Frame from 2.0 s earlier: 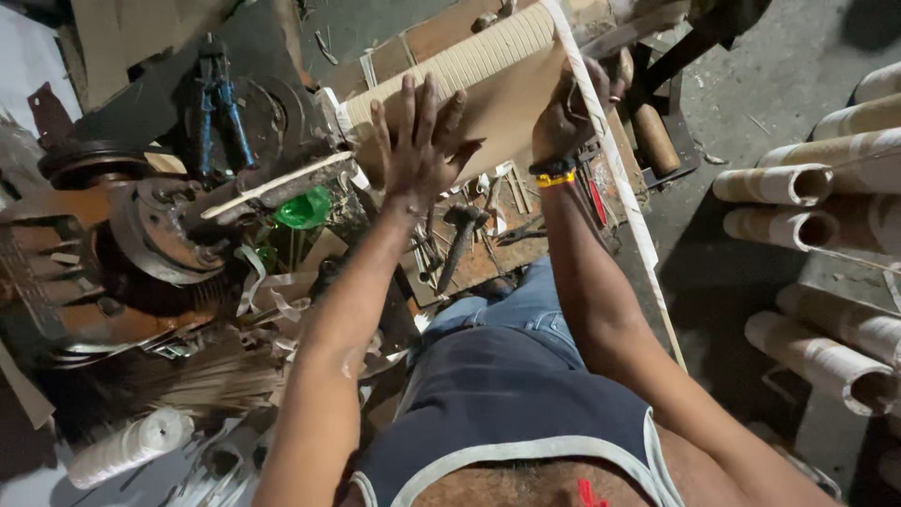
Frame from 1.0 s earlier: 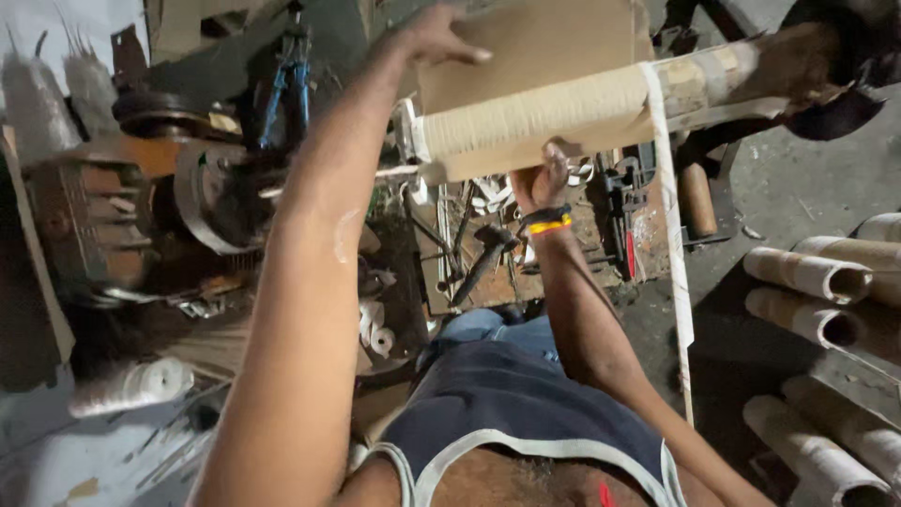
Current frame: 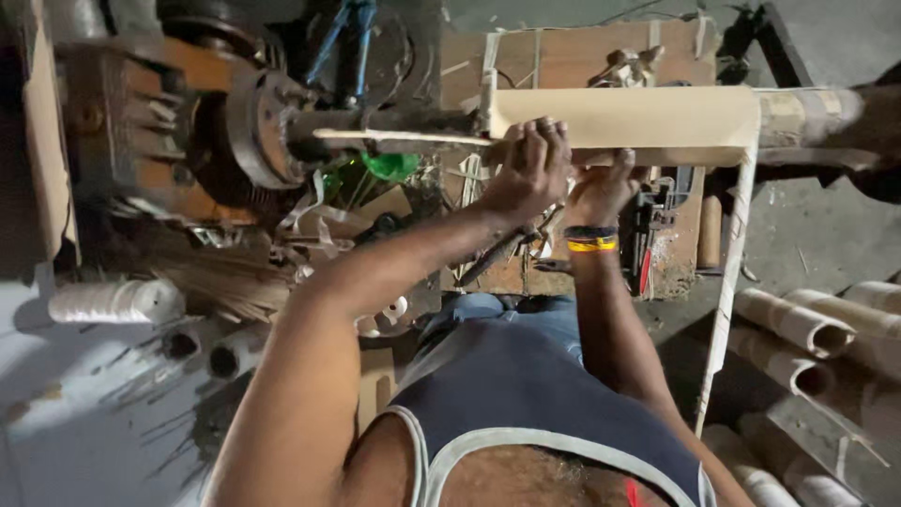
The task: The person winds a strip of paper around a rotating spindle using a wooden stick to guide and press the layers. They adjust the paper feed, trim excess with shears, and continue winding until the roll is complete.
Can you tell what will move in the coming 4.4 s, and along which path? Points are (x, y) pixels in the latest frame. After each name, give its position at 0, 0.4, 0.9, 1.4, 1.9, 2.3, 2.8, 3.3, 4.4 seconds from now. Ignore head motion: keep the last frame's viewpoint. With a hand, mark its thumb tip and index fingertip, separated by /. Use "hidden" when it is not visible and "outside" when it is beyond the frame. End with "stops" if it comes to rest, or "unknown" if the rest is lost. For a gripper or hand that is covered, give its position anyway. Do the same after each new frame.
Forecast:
brown paper sheet: (619, 120) (614, 128) (641, 121) (598, 139) (614, 122) (625, 140) (621, 142) (613, 153) (576, 169)
long paper-covered strip: (734, 253) (734, 253) (734, 253) (734, 253) (734, 253) (734, 253) (734, 253) (681, 309) (655, 298)
left hand: (549, 142)/(551, 121) (544, 159)/(548, 126) (596, 140)/(557, 82) (575, 218)/(574, 156) (548, 119)/(592, 88) (555, 140)/(590, 107) (552, 191)/(572, 132) (570, 187)/(575, 142) (555, 177)/(549, 129)
right hand: (631, 141)/(603, 136) (636, 133)/(608, 128) (645, 125)/(613, 125) (614, 136)/(580, 129) (611, 114)/(595, 102) (632, 129)/(614, 119) (673, 343)/(718, 327) (670, 337)/(646, 352) (648, 312)/(629, 332)

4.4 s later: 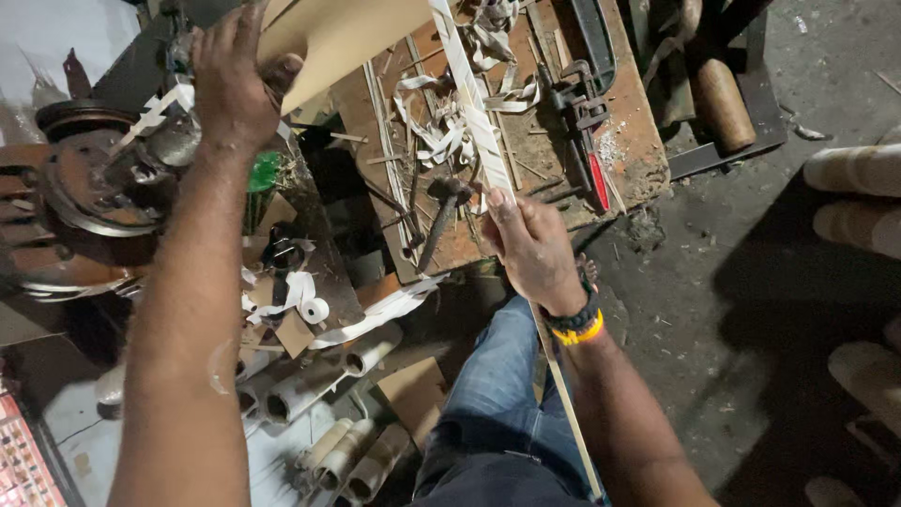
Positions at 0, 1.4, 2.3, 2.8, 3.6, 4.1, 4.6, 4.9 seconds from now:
brown paper sheet: (338, 39) hidden (334, 76) (333, 62) hidden hidden (260, 67) (260, 63)
long paper-covered strip: (493, 169) (467, 187) (476, 206) (476, 206) (480, 220) (474, 224) (425, 116) (435, 129)
right hand: (497, 196)/(495, 242) (428, 81)/(432, 131) (413, 29)/(411, 81) outside/(396, 48) (409, 55)/(412, 98) (395, 54)/(404, 99) (423, 127)/(437, 159) (437, 162)/(452, 195)

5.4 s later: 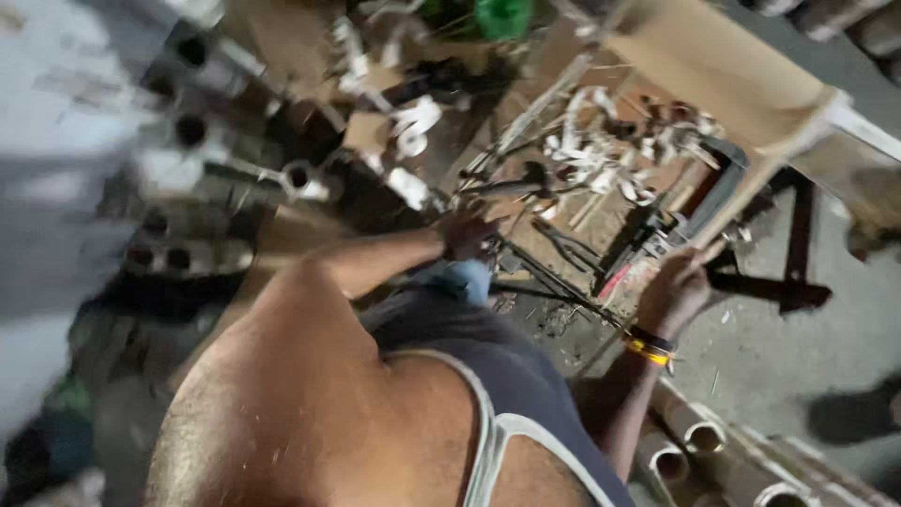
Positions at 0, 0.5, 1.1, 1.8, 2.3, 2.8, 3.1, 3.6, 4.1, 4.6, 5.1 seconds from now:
long paper-covered strip: (732, 208) (717, 226) (688, 203) (704, 172) (687, 197) (664, 212) (638, 206) (626, 178) (622, 165) stops
flat dark metal bar: hidden hidden hidden hidden hidden (406, 119) (454, 72) (659, 66) (660, 67) (690, 69) (674, 60)
left hand: (498, 235)/(520, 207) (398, 235)/(398, 203) (374, 77)/(353, 44) unknown
right hand: (693, 252)/(666, 267) (677, 263)/(651, 285) (638, 256)/(618, 276) (662, 218)/(641, 239) (647, 229)/(629, 246) (618, 255)/(639, 248) (599, 244)/(578, 261) (579, 228)/(561, 241) (572, 221)/(555, 241) (575, 216)/(555, 235) (576, 211)/(556, 229)

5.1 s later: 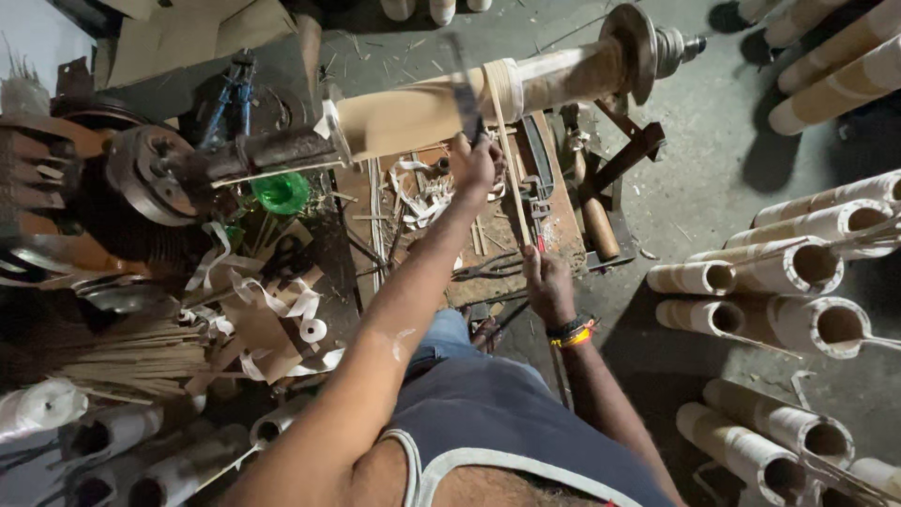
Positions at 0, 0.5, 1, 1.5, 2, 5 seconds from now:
long paper-covered strip: (514, 183) (513, 184) (506, 184) (509, 187) (511, 187) (524, 233)
right hand: (531, 246)/(532, 272) (527, 251)/(526, 275) (523, 252)/(524, 276) (527, 254)/(529, 280) (529, 255)/(531, 279) (538, 273)/(540, 299)

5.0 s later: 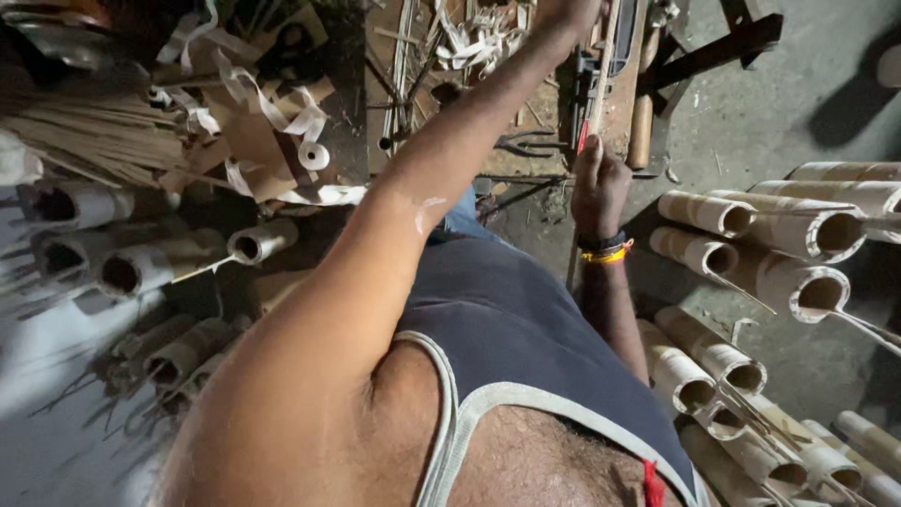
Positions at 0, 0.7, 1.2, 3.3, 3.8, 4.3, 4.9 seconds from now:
long paper-covered strip: (602, 77) (611, 58) (600, 59) (548, 123) (548, 123) (548, 123) (577, 83)
right hand: (595, 137)/(581, 171) (599, 133)/(581, 164) (585, 134)/(573, 151) (485, 137)/(457, 117) (496, 202)/(452, 163) (475, 198)/(454, 143) (568, 169)/(561, 155)

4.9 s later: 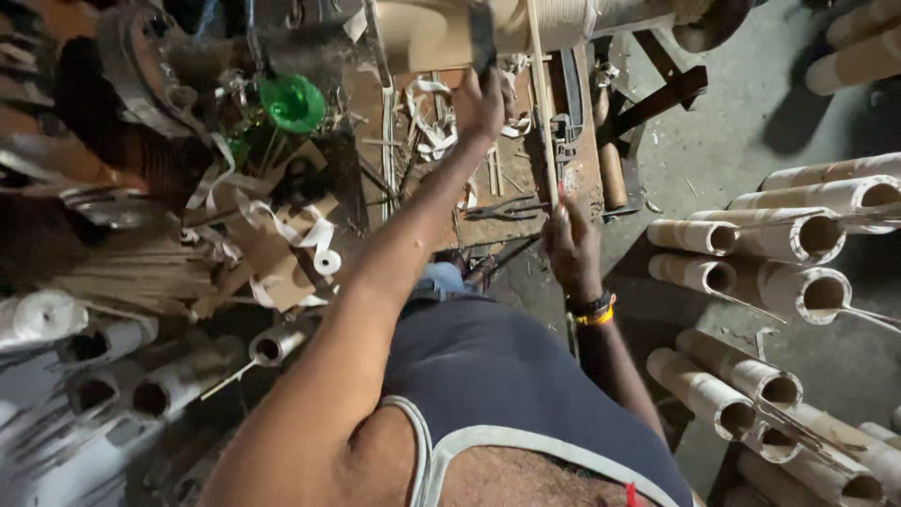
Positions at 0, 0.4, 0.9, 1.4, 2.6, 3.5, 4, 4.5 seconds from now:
long paper-covered strip: (546, 134) (528, 151) (534, 172) (534, 177) stops
flat dark metal bar: (481, 34) (492, 39) (500, 38) (498, 38) (501, 24) (504, 22) (499, 22) (493, 22)
left hand: (502, 52)/(505, 60) (502, 80)/(500, 76) (510, 66)/(501, 72) (513, 70)/(504, 70) (515, 66)/(509, 71) (514, 76)/(511, 73) (512, 65)/(505, 75) (508, 69)/(504, 70)
right hand: (556, 214)/(547, 201) (544, 249)/(528, 259) (551, 245)/(544, 252) (547, 254)/(542, 273) (547, 273)/(539, 294) (551, 282)/(541, 295) (545, 234)/(534, 253) (552, 290)/(540, 297)

